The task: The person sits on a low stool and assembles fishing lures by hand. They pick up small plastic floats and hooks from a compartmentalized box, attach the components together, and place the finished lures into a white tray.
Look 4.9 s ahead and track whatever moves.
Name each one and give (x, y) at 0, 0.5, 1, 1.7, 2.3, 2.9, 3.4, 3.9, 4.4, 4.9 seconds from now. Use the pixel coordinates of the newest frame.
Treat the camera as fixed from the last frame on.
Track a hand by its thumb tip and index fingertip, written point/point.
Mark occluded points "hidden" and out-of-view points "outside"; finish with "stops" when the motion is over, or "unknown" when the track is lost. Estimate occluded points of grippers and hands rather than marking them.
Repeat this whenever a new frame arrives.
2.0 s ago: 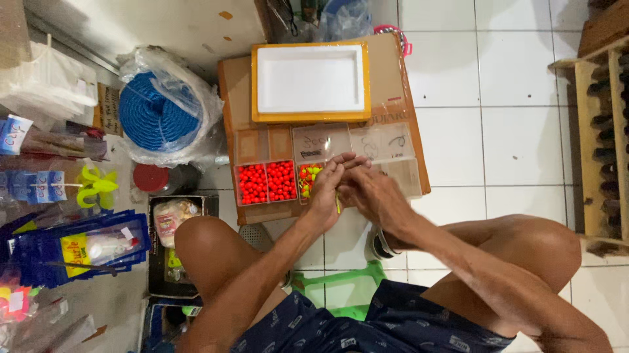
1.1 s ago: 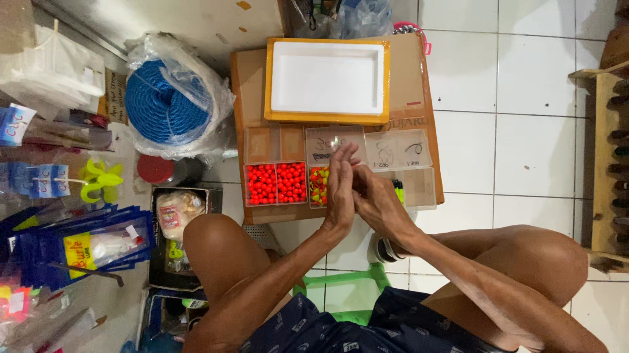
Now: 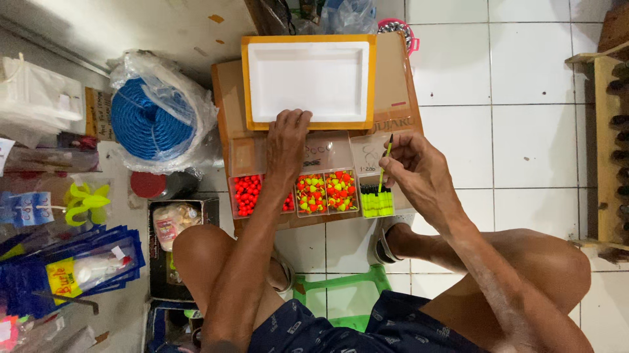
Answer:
white foam tray with yellow taped rim: (309, 82) (306, 84) (377, 73) (174, 42) (292, 80) stops
thin neon yellow stick float with black tip: (384, 165) (391, 163) (388, 179) (384, 174) (379, 179) (373, 180) hidden hidden hidden hidden
left hand: (304, 131)/(309, 116) (299, 132)/(306, 114) (341, 129)/(345, 113) (219, 116)/(190, 92) (293, 123)/(296, 109) (299, 131)/(305, 113) (313, 151)/(323, 145) (330, 166)/(341, 160) (350, 216)/(358, 220) (349, 282)/(350, 287)
right hand: (382, 160)/(385, 147) (388, 161)/(392, 146) (385, 176)/(388, 160) (386, 175)/(381, 151) (380, 182)/(375, 158) (376, 184)/(370, 163) (371, 192)/(366, 184) (378, 196)/(374, 190) (375, 193)/(368, 185) (370, 201)/(355, 186)

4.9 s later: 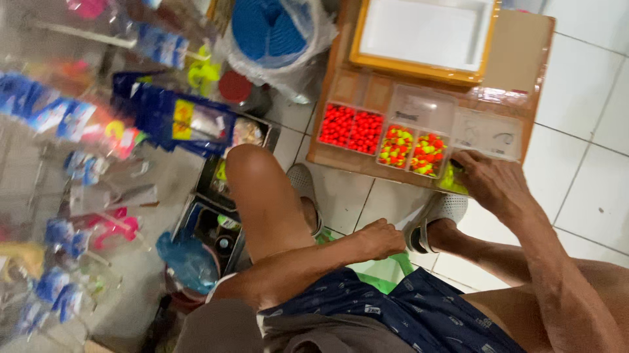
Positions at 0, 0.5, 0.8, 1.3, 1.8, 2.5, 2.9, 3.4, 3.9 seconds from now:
left hand: (391, 246)/(390, 251) (383, 230)/(384, 235) (383, 230)/(384, 234) (377, 230)/(380, 225) (378, 230)/(380, 224) (380, 224)/(385, 224) stops
right hand: (460, 172)/(450, 153) (469, 168)/(456, 159) (463, 170)/(453, 159) (459, 166)/(457, 162) (452, 169)/(458, 166) (458, 167)/(462, 168) (460, 153)/(470, 161) (459, 156)/(463, 163) (453, 155)/(460, 160)

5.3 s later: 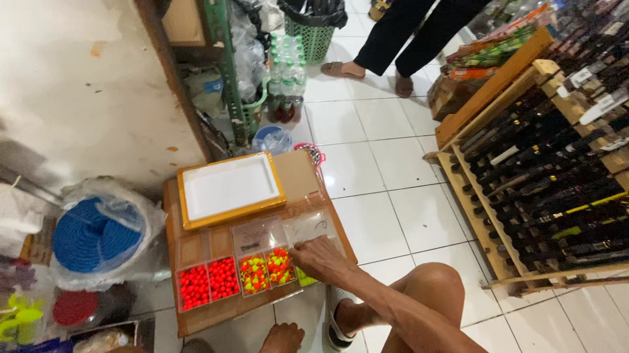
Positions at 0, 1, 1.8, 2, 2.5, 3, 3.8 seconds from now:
left hand: (298, 345)/(298, 339) (292, 347)/(292, 350) (302, 343)/(298, 349) (311, 342)/(302, 348) (304, 344)/(299, 349) stops
right hand: (288, 267)/(301, 258) (285, 250)/(281, 244) (284, 247)/(283, 244) (284, 247)/(282, 244) (284, 247)/(283, 245) (285, 252)/(282, 249) (287, 261)/(280, 245)

